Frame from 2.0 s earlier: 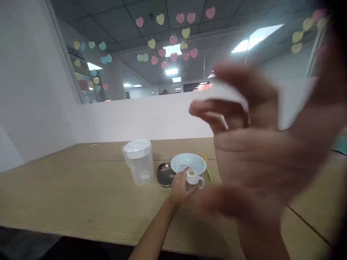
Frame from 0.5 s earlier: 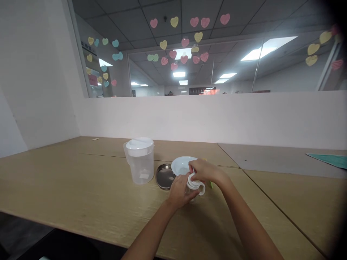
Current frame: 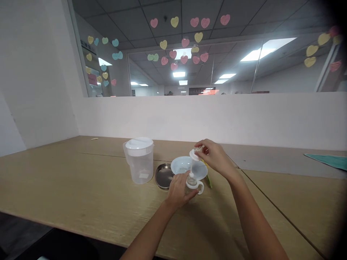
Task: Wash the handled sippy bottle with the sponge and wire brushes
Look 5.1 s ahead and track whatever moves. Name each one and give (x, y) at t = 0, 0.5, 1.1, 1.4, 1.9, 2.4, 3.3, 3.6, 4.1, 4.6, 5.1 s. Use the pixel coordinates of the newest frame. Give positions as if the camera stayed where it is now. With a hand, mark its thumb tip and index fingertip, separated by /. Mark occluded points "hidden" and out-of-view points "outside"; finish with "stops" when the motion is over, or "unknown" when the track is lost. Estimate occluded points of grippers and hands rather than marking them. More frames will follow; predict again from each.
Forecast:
white bottle collar ring: (195, 155) (201, 157) (190, 167) (192, 168) (182, 170) (185, 168) (172, 168) (173, 174) (181, 180) (178, 171) (182, 173)
clear silicone bottle nipple: (197, 149) (204, 153) (193, 165) (196, 165) (187, 168) (189, 167) (173, 167) (177, 168) (184, 168) (202, 168) (184, 170)
translucent round straw disc: (194, 159) (201, 161) hidden hidden hidden hidden hidden hidden hidden hidden hidden
thin clear straw with white tip: (192, 171) (201, 170) (182, 172) (184, 173) hidden hidden hidden hidden hidden hidden hidden
left hand: (198, 192)/(191, 172) (186, 180)/(183, 168) (182, 175)/(186, 174) (183, 176)/(187, 176) (185, 177)/(188, 175) (185, 177)/(186, 174) (176, 173)/(171, 163) (178, 175)/(171, 165) (186, 184)/(179, 171) (181, 173)/(175, 166) (181, 173)/(180, 170)
right hand: (198, 152)/(196, 148) (202, 153)/(203, 152) (189, 159)/(193, 162) (193, 159)/(196, 162) (182, 161)/(186, 165) (185, 160)/(189, 163) (170, 168)/(170, 166) (171, 168)/(170, 170) (178, 162)/(178, 166) (201, 165)/(202, 165) (200, 169)/(197, 166)

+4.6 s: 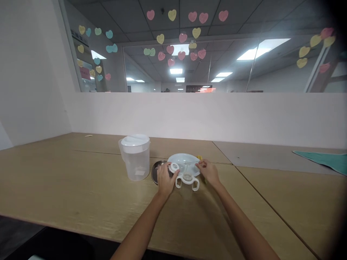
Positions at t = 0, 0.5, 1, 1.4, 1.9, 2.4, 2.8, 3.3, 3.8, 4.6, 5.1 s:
clear plastic pitcher with white lid: (136, 157) (136, 157) (136, 157) (136, 157) (136, 157) (138, 154) (147, 153) (152, 155) (154, 154) (158, 150) (168, 158)
clear silicone bottle nipple: (197, 165) (180, 167) stops
left hand: (178, 170)/(172, 163) (177, 170)/(177, 167) (176, 170)/(177, 165) (186, 181)/(186, 172) (169, 170)/(165, 162) (149, 162)/(126, 163) (152, 163)/(134, 158) (154, 165)/(144, 155) (155, 165)/(147, 155) (161, 165)/(141, 155) (164, 170)/(154, 158)
right hand: (197, 162)/(198, 162) (195, 166)/(193, 163) (195, 166)/(192, 169) (205, 164)/(203, 162) (204, 172)/(205, 175) stops

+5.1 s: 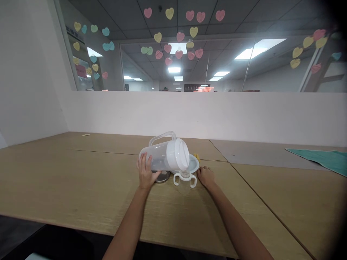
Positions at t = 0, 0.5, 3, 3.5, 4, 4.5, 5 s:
clear plastic pitcher with white lid: (165, 156) (152, 148) (136, 155) stops
yellow sponge brush with green handle: (198, 161) (198, 161) hidden (203, 156) (199, 147) (188, 157) (181, 164)
translucent round straw disc: hidden hidden hidden hidden (177, 154) (172, 159) (166, 155)
left hand: (161, 168)/(151, 156) (157, 162)/(136, 154) (185, 163)/(184, 159) (185, 168)/(186, 169) (177, 156)/(177, 155) (172, 161)/(172, 159) (168, 159)/(167, 158)

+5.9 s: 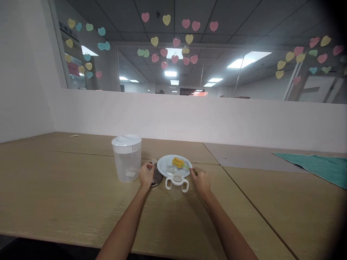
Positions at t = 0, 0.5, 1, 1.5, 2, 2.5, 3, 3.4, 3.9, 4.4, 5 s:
yellow sponge brush with green handle: (184, 165) (184, 167) (181, 167) (179, 167) (178, 163) (178, 161) (173, 168) (176, 170) (177, 169) (183, 164) (184, 170)
clear silicone bottle nipple: (170, 169) (170, 169) (170, 169) (170, 169) (165, 166) (154, 161) (164, 165) (163, 168) (153, 163) (153, 169) (154, 169)
left hand: (154, 164)/(153, 166) (156, 168)/(155, 169) (165, 168)/(164, 168) (166, 169)/(167, 168) (166, 166)/(167, 162) (160, 162)/(153, 159) (160, 169)/(165, 161) (169, 172)/(166, 160) (153, 165)/(153, 157) (149, 172)/(152, 163) (151, 168)/(155, 160)
right hand: (192, 167)/(192, 171) (191, 168)/(193, 173) (188, 168)/(188, 172) (186, 170)/(186, 172) (187, 170)/(185, 171) (188, 167)/(187, 169) (184, 171)/(184, 173) (194, 168)/(195, 178) (194, 168)/(196, 176) (198, 165)/(199, 172) (191, 168)/(196, 175)

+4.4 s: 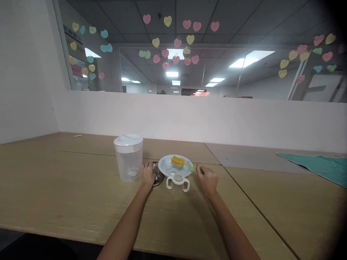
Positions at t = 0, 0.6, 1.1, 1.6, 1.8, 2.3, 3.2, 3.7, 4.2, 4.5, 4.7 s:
yellow sponge brush with green handle: (184, 164) (185, 170) (182, 171) (181, 171) (181, 170) (183, 169) (176, 163) (182, 160) (177, 162) (180, 159) (184, 158)
thin clear straw with white tip: hidden hidden hidden hidden hidden (169, 168) (162, 159) (165, 161) (162, 161) stops
left hand: (150, 171)/(153, 162) (153, 168)/(156, 160) (168, 168)/(170, 170) (170, 170)/(171, 173) (170, 170)/(171, 173) (168, 168)/(170, 167) (163, 163)/(162, 162) (163, 164)/(164, 164) (161, 163)/(161, 163) (160, 162)/(160, 163) (158, 163)/(159, 162)
right hand: (199, 165)/(200, 172) (192, 168)/(197, 175) (190, 167)/(192, 174) (191, 166)/(194, 176) (192, 166)/(195, 176) (197, 166)/(198, 175) (187, 170)/(187, 176) (190, 167)/(191, 173) (188, 168)/(189, 175) (192, 166)/(192, 173) (193, 165)/(192, 173)

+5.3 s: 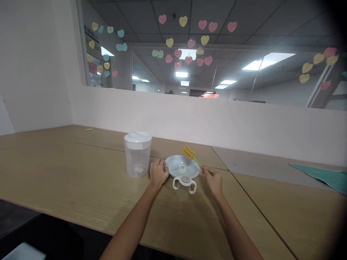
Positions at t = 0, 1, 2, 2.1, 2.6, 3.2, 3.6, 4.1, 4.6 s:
yellow sponge brush with green handle: (194, 158) (189, 165) (193, 168) (190, 169) (184, 171) (189, 165) (187, 164) (194, 164) (195, 159)
white bottle collar ring: (182, 169) (182, 169) (182, 169) (182, 169) (175, 171) (174, 164) (174, 162) (176, 163) (164, 160)
left hand: (164, 167)/(166, 166) (162, 166)/(163, 168) (163, 165)/(164, 168) (163, 166)/(164, 168) (174, 170)/(175, 167) (173, 167)/(173, 160) (172, 166)/(171, 157) (173, 167)/(175, 164) (164, 162)/(165, 161)
right hand: (202, 167)/(201, 174) (200, 170)/(207, 178) (200, 172)/(204, 175) (198, 173)/(202, 177) (195, 171)/(199, 180) (203, 166)/(204, 178) (202, 166)/(202, 178) (209, 165)/(207, 175) (210, 163)/(207, 172)

